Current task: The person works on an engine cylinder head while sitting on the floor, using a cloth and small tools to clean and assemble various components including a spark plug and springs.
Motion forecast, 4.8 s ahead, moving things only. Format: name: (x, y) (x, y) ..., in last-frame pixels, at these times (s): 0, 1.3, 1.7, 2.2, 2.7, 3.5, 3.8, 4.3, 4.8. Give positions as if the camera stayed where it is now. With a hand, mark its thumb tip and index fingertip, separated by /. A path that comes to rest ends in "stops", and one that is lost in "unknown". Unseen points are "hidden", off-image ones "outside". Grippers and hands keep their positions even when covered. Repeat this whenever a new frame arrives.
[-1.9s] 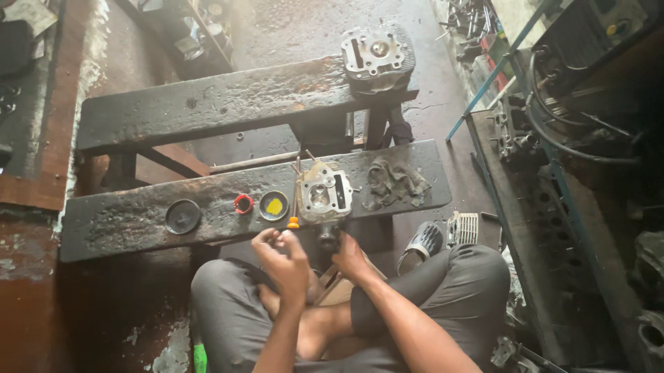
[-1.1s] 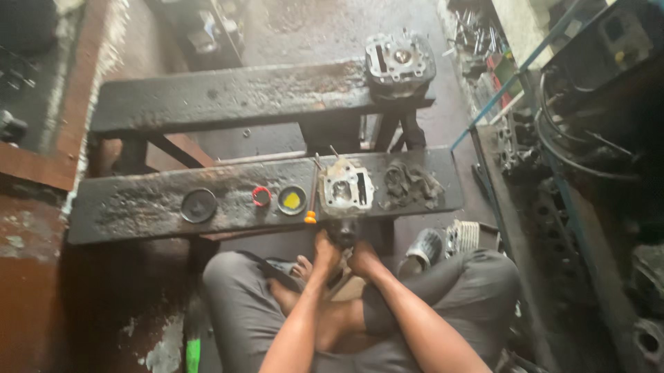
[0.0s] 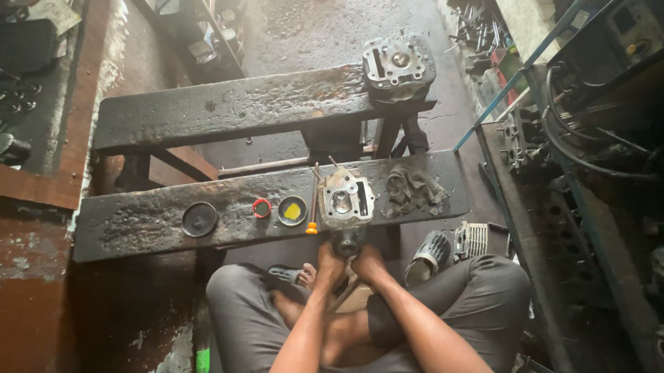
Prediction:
round metal engine valve: (341, 202) (336, 218) (339, 219) (338, 222) (337, 223) (339, 223) stops
left hand: (349, 248)/(347, 238) (328, 253)/(299, 256) (329, 251)/(298, 254) (328, 257)/(299, 256) (327, 248)/(299, 247) (325, 256)/(299, 260) (316, 246)/(299, 250) (320, 249)/(297, 252) (322, 246)/(296, 248)
right hand: (354, 260)/(354, 252) (333, 248)/(339, 238) (336, 253)/(342, 244) (325, 273)/(329, 261) (326, 271)/(329, 261) (326, 277)/(328, 268) (350, 249)/(355, 244) (335, 268)/(337, 262) (324, 276)/(324, 269)

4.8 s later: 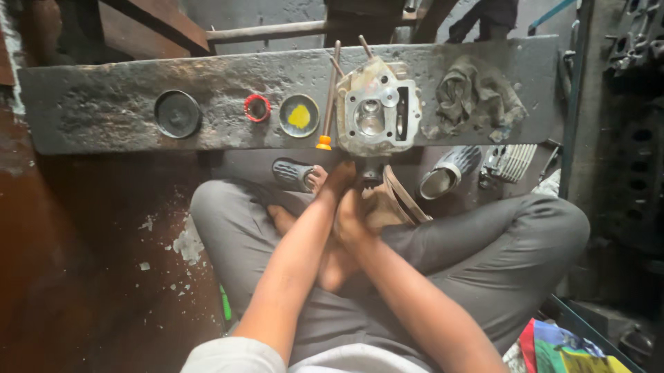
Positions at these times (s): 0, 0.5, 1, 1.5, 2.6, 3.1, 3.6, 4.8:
round metal engine valve: (370, 121) (375, 124) (367, 123) (384, 101) (375, 105) (373, 103) (373, 102) (369, 107)
left hand: (347, 156)/(315, 153) (348, 160)/(317, 155) (339, 163)/(310, 157) (348, 176)/(339, 169) (322, 146)/(315, 124) (322, 146)/(314, 126) (326, 147)/(317, 124) (370, 193)/(389, 137)
right hand: (344, 187)/(344, 179) (349, 193)/(349, 186) (344, 187)/(342, 181) (408, 143)/(403, 138) (389, 180)/(386, 163) stops

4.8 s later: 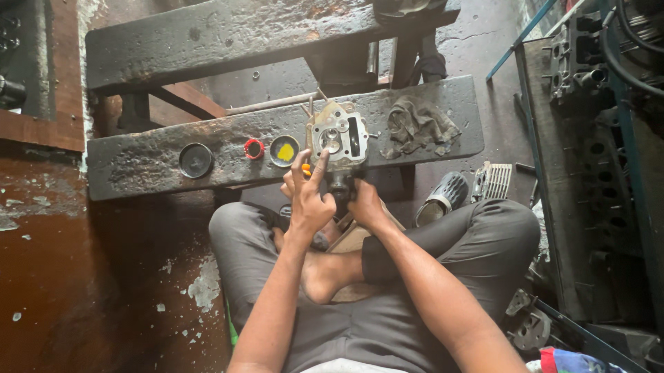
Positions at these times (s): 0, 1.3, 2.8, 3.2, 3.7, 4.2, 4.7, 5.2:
round metal engine valve: (331, 143) (334, 144) (344, 140) (347, 136) (350, 141) (346, 145) (350, 166) (348, 161)
left hand: (324, 199)/(327, 151) (319, 184)/(313, 132) (353, 193)/(348, 185) (346, 192)/(344, 186) (349, 193)/(348, 190) (349, 200)/(343, 185) (337, 203)/(319, 200) (328, 193)/(312, 197)
right hand: (352, 199)/(348, 187) (354, 197)/(353, 184) (362, 213)/(355, 198) (362, 210)/(363, 203) (361, 210)/(366, 207) (358, 191)/(363, 190) (345, 209)/(349, 206) (338, 219)/(341, 214)

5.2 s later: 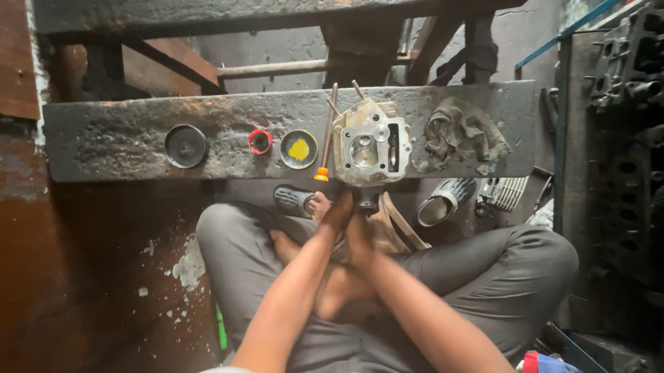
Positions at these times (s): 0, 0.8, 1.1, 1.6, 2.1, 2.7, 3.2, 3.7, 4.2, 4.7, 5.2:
round metal engine valve: (363, 154) (363, 154) (365, 163) (362, 171) (363, 163) (369, 160) (366, 152) (366, 142) stops
left hand: (338, 188)/(319, 189) (332, 181)/(319, 186) (343, 198)/(321, 198) (343, 199)/(319, 195) (342, 199)/(319, 199) (329, 185)/(320, 193) (354, 209)/(350, 200) (359, 200)/(355, 191) (310, 182)/(300, 157) (307, 181)/(301, 161) (309, 181)/(303, 161)
right hand: (347, 218)/(350, 211) (343, 221)/(345, 214) (367, 194)/(371, 190) (359, 209)/(362, 203) (347, 222)/(349, 214) (353, 213)/(356, 206) (394, 188)/(389, 181) (397, 190)/(393, 185) (367, 207)/(364, 199) (369, 206)/(369, 189) (367, 208)/(372, 191)

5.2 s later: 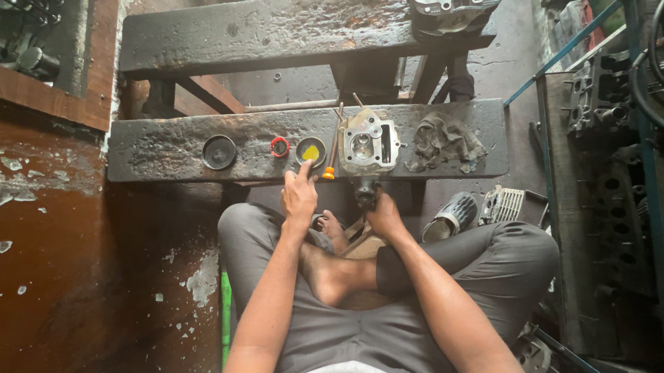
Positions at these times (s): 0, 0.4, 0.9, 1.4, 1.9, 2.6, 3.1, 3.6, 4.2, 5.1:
left hand: (315, 177)/(310, 160) (315, 178)/(310, 161) (313, 177)/(308, 159) (332, 190)/(332, 160) (362, 193)/(354, 155) (375, 194)/(358, 152) (379, 194)/(358, 160) (375, 195)/(361, 156) (378, 196)/(361, 162) (464, 172)/(439, 132)

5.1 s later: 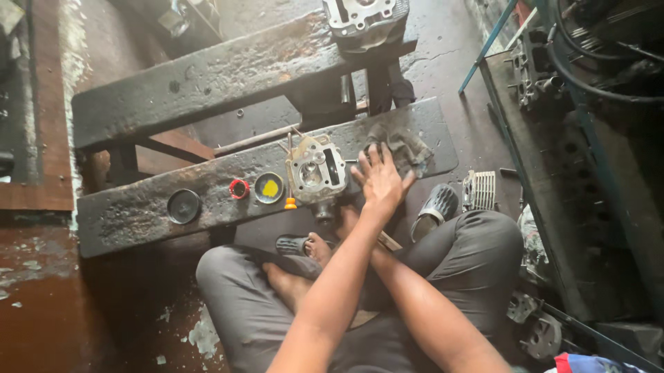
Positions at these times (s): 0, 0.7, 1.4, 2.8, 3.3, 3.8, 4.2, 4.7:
round metal engine valve: (310, 176) (320, 176) (328, 167) (327, 183) (333, 195) (329, 196) (329, 194) (337, 190)
left hand: (414, 172)/(381, 141) (294, 230)/(288, 226) (336, 221)/(331, 216) (333, 239)/(315, 242) (327, 232)/(304, 235) (326, 232)/(305, 236) (325, 226)/(304, 232) (331, 230)/(306, 231)
right hand: (331, 233)/(329, 218) (345, 229)/(345, 210) (353, 238)/(355, 234) (343, 214)/(345, 208) (333, 241)/(333, 235) (326, 253)/(325, 247) (326, 250)/(326, 243) (335, 236)/(336, 230)

